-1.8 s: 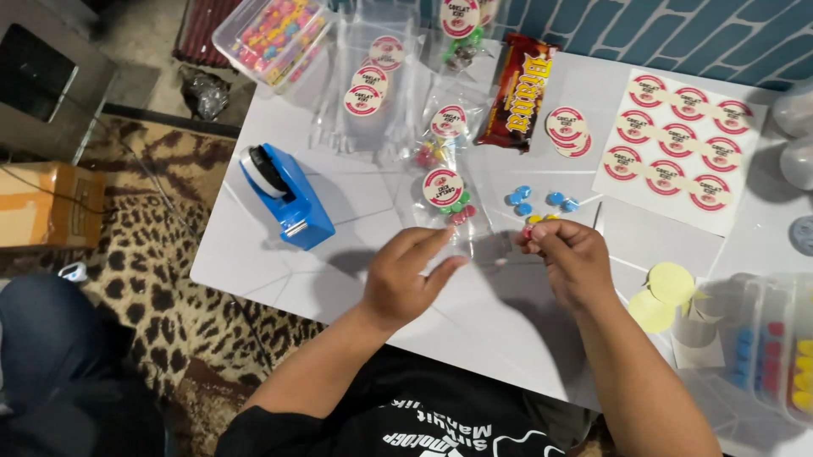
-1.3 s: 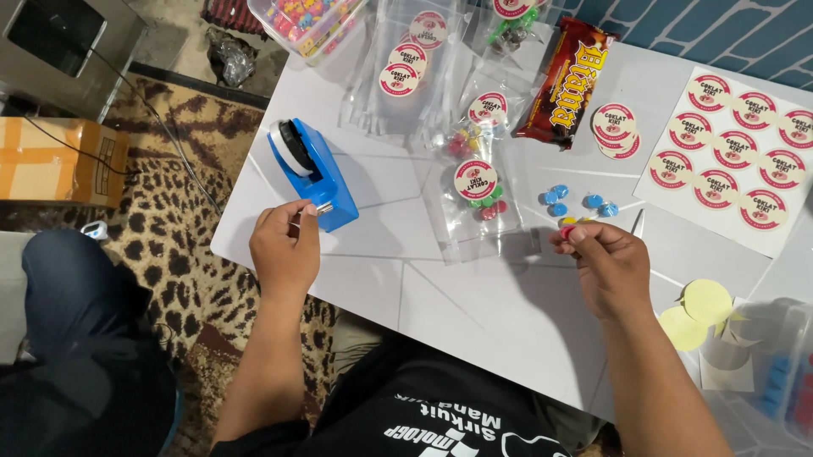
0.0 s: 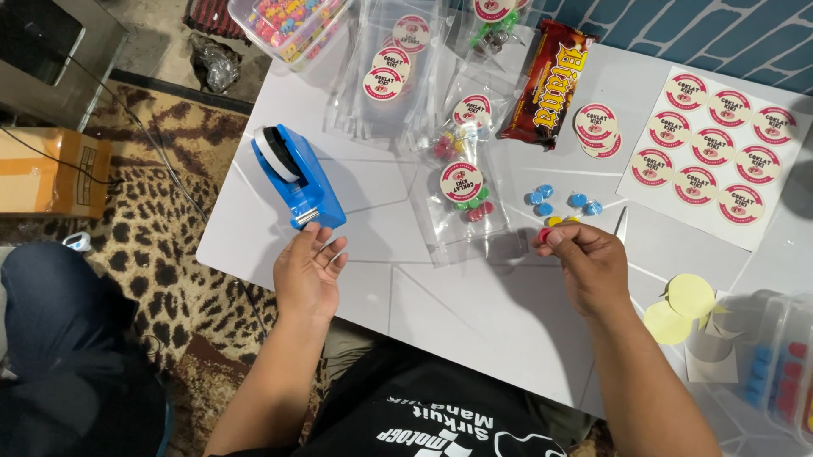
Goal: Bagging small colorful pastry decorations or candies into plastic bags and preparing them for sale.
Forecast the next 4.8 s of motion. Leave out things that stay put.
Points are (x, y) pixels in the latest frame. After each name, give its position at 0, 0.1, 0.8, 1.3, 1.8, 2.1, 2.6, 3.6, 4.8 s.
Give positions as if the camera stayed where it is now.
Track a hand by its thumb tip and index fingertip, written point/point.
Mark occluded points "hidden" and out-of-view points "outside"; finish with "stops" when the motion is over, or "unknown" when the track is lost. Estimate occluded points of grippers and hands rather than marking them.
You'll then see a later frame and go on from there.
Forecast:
left hand: (312, 226)/(318, 233) (312, 226)/(318, 231) (461, 256)/(459, 250) (519, 219)/(519, 221) (530, 236)/(526, 241) (528, 234)/(523, 240) (530, 238)/(528, 247) (552, 238)/(541, 241) (540, 243)/(515, 227)

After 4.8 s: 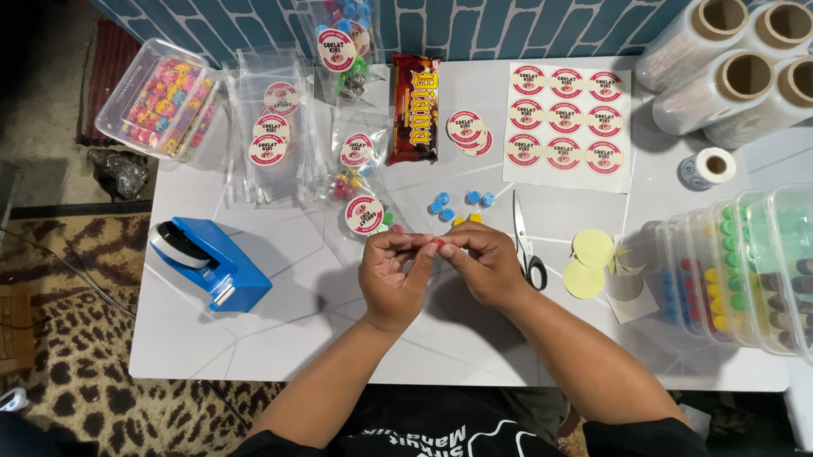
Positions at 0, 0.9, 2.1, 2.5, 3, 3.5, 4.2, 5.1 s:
red wrapped candy: (438, 241) (452, 230) (444, 234) (442, 237) (450, 253) (453, 258) (440, 243) (444, 243)
left hand: (433, 247)/(408, 241) (441, 250)/(446, 248) (441, 243)/(432, 231) (440, 241)/(434, 228) (450, 253)/(445, 235) (455, 259)/(453, 243) (440, 248)/(428, 223) (442, 244)/(437, 232)
right hand: (444, 243)/(435, 240) (458, 232)/(450, 227) (451, 233)/(443, 230) (449, 237)/(439, 239) (471, 228)/(460, 217) (458, 244)/(456, 238) (472, 226)/(470, 233) (450, 242)/(453, 253)

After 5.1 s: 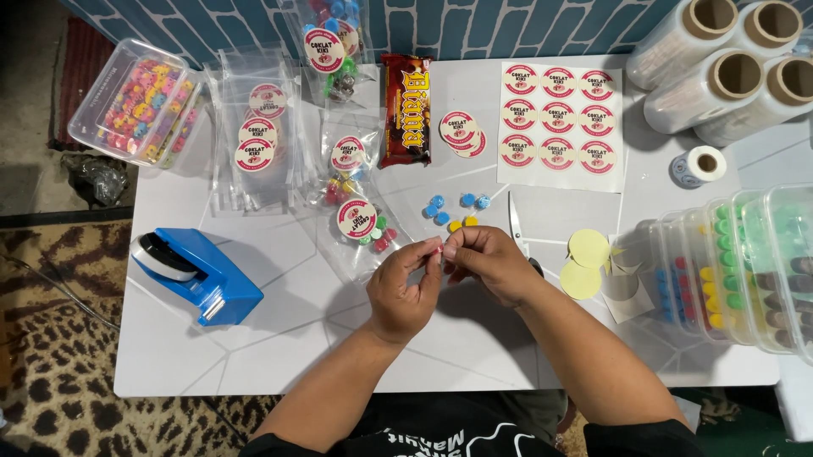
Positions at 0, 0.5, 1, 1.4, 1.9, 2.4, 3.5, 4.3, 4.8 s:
red wrapped candy: (440, 250) (442, 252) (440, 257) (440, 256) (443, 255) hidden hidden (454, 238) (444, 258)
left hand: (438, 252)/(432, 240) (438, 256)/(435, 243) (440, 267)/(420, 236) (442, 265)/(408, 229) (447, 260)/(451, 241) (454, 269)/(457, 242) (456, 274)/(452, 254) (400, 278)/(386, 229) (348, 278)/(389, 229)
right hand: (445, 248)/(448, 259) (445, 248)/(449, 260) (440, 255)/(440, 267) (443, 254)/(439, 265) (452, 245)/(449, 261) (443, 257)/(450, 271) (445, 264)/(446, 273) (454, 249)/(452, 225) (453, 260)/(443, 248)

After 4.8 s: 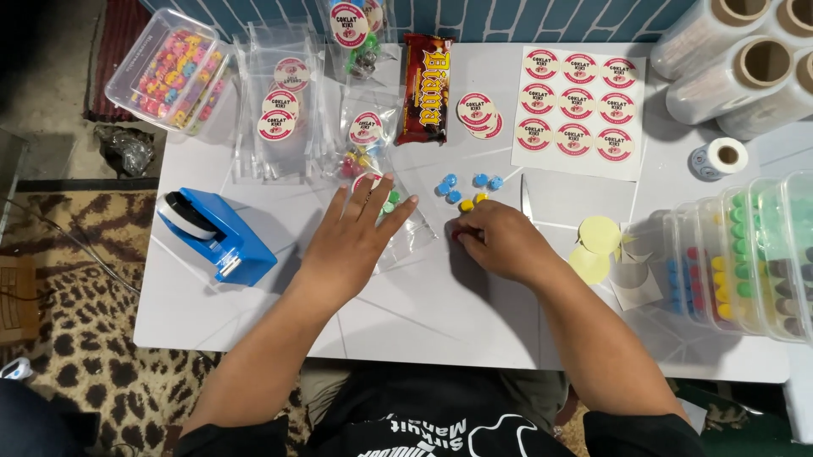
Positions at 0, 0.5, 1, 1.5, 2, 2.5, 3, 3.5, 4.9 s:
red wrapped candy: (457, 234) (458, 235) (453, 229) (431, 237) (460, 230) (474, 215) (434, 221) (404, 212) hidden
clear labeled candy bag: (391, 216) (386, 207) (395, 205) (388, 210) (412, 219) (394, 186) (396, 193) (392, 190) (380, 180)
left hand: (362, 247)/(405, 202) (386, 248)/(444, 215) (377, 267)/(398, 197) (380, 243)/(370, 219) (358, 246)/(412, 182) (354, 179)/(406, 142) (374, 193)/(408, 150) (360, 188)/(422, 152) (336, 189)/(402, 152)
right hand: (466, 236)/(456, 225) (468, 245)/(463, 227) (455, 239)/(457, 229) (431, 247)/(433, 238) (463, 237)/(458, 234) (469, 223)/(479, 210) (435, 231)/(442, 216) (435, 248)/(438, 245) (467, 241)/(437, 224)

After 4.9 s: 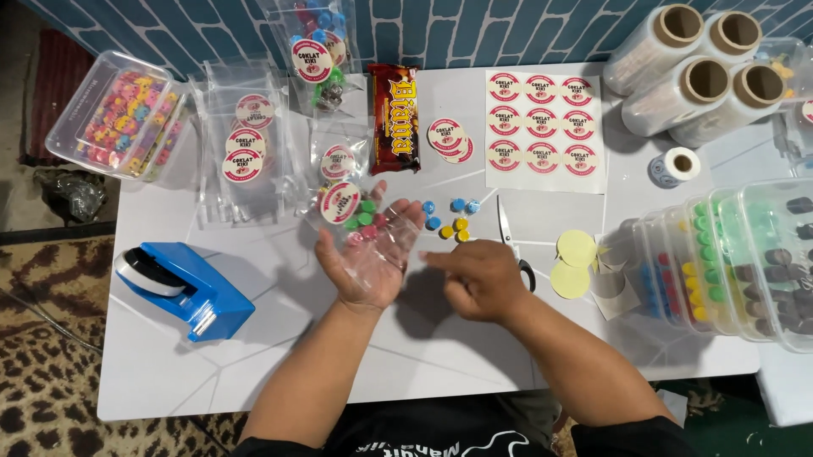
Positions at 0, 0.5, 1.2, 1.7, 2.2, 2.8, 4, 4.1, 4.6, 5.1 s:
clear labeled candy bag: (362, 226) (326, 224) (342, 229) (373, 238) (366, 233) (373, 233) (348, 226) (346, 226) (377, 238) (382, 237)
yellow wrapped candy: (462, 236) (464, 237) (437, 255) (402, 254) (388, 246) (388, 242) (363, 227) (362, 227) (389, 239) (397, 239)
yellow wrapped candy: (446, 231) (446, 231) (446, 231) (446, 231) (446, 231) (446, 231) (445, 237) (439, 241) (397, 259) (397, 252)
left hand: (315, 233)/(379, 187) (273, 235)/(342, 191) (293, 240)/(356, 199) (337, 245)/(386, 205) (319, 243)/(380, 199) (328, 241)/(391, 201) (302, 233)/(360, 195) (302, 237)/(359, 194) (342, 245)/(391, 204) (351, 244)/(402, 206)
right hand: (454, 273)/(422, 259) (469, 245)/(482, 233) (436, 263)/(445, 248) (418, 266)/(428, 266) (409, 278)/(409, 265) (404, 288)/(404, 269) (450, 248)/(459, 233) (438, 248)/(450, 234) (412, 269)/(419, 264) (417, 264)/(426, 272)

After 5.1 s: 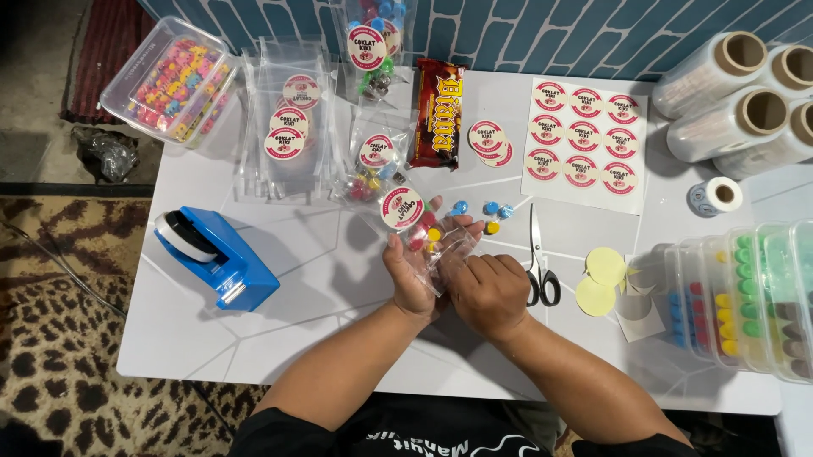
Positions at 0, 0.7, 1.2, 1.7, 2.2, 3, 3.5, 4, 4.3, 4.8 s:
clear labeled candy bag: (418, 231) (402, 223) (413, 225) (414, 225) (414, 222) (413, 223) (424, 227) (418, 225) (417, 226) (386, 215)
yellow wrapped candy: (433, 235) (416, 224) (427, 229) (426, 227) (425, 225) (426, 227) (437, 231) (428, 228) (425, 225) (394, 211)
yellow wrapped candy: (432, 248) (429, 237) (434, 238) (433, 241) (433, 240) (434, 238) (434, 240) (422, 237) (418, 234) (388, 223)
left hand: (388, 234)/(441, 203) (362, 224)/(425, 195) (372, 230)/(437, 198) (372, 232)/(437, 199) (364, 223)/(440, 194) (366, 228)/(440, 196) (380, 231)/(452, 201) (367, 229)/(445, 198) (373, 229)/(445, 199) (336, 219)/(404, 184)
right hand: (451, 261)/(458, 271) (452, 277)/(444, 257) (447, 280)/(447, 274) (446, 279)/(453, 278) (465, 281)/(447, 258) (456, 278)/(450, 265) (447, 290)/(445, 281) (451, 283)/(444, 271) (444, 288)/(445, 280) (500, 235)/(500, 222)

